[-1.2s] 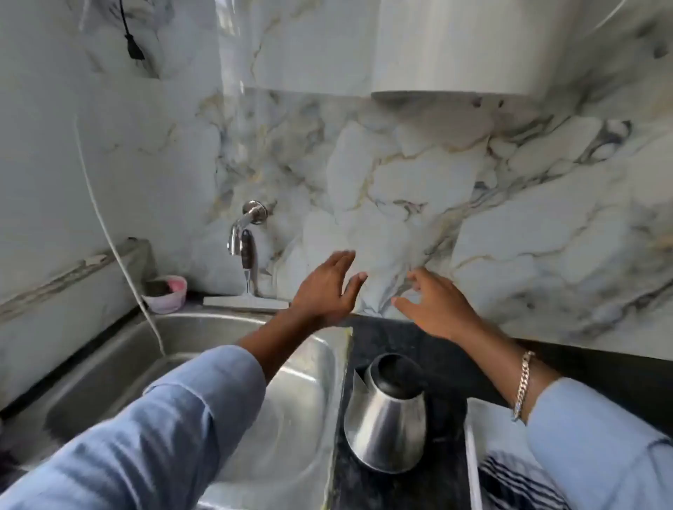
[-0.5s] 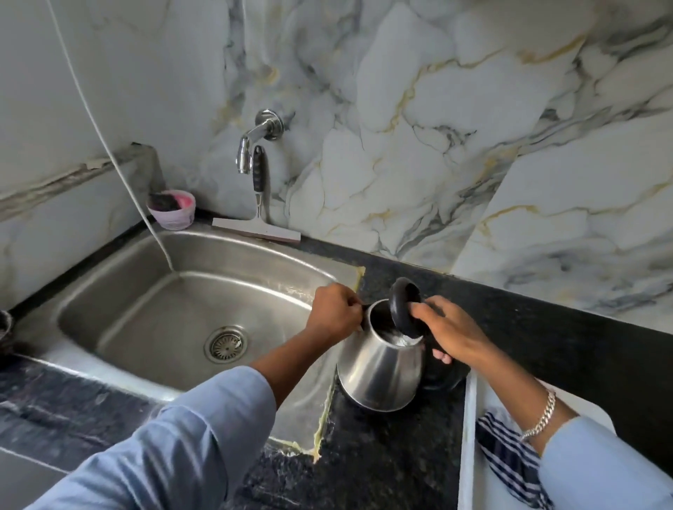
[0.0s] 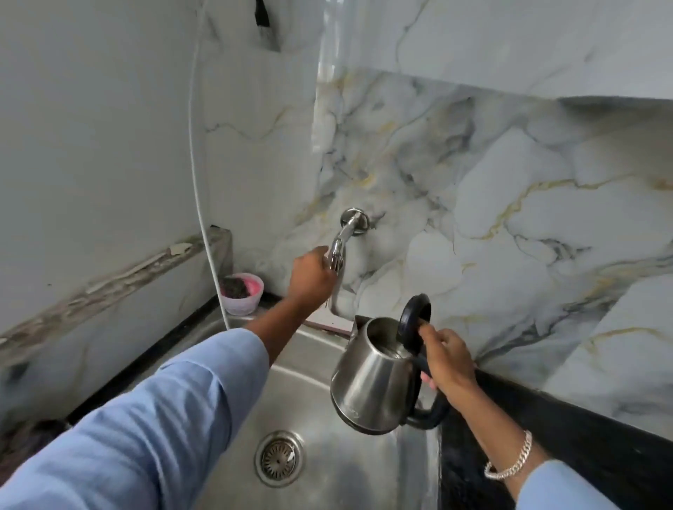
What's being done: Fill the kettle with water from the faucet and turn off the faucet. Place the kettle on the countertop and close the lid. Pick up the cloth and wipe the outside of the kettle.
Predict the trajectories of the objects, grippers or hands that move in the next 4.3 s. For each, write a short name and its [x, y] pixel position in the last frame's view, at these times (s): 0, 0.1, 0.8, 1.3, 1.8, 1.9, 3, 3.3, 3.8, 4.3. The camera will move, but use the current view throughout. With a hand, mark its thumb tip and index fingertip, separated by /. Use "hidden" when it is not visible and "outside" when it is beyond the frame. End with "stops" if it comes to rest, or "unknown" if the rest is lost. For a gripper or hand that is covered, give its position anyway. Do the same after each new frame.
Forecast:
stainless steel kettle with black lid: [379, 375] [356, 354] [330, 318] [333, 331] [424, 426] [434, 421] outside outside outside outside
left hand: [323, 268]/[328, 260] [315, 262]/[320, 260] [320, 259]/[330, 261] [346, 263]/[329, 260] [428, 357]/[413, 366] [443, 369]/[427, 374] outside outside outside/[591, 494] [543, 499]/[568, 487]
right hand: [417, 322]/[424, 349] [389, 302]/[399, 330] [371, 277]/[370, 303] [374, 283]/[376, 315] [481, 366]/[497, 408] [495, 374]/[513, 416] outside outside outside outside

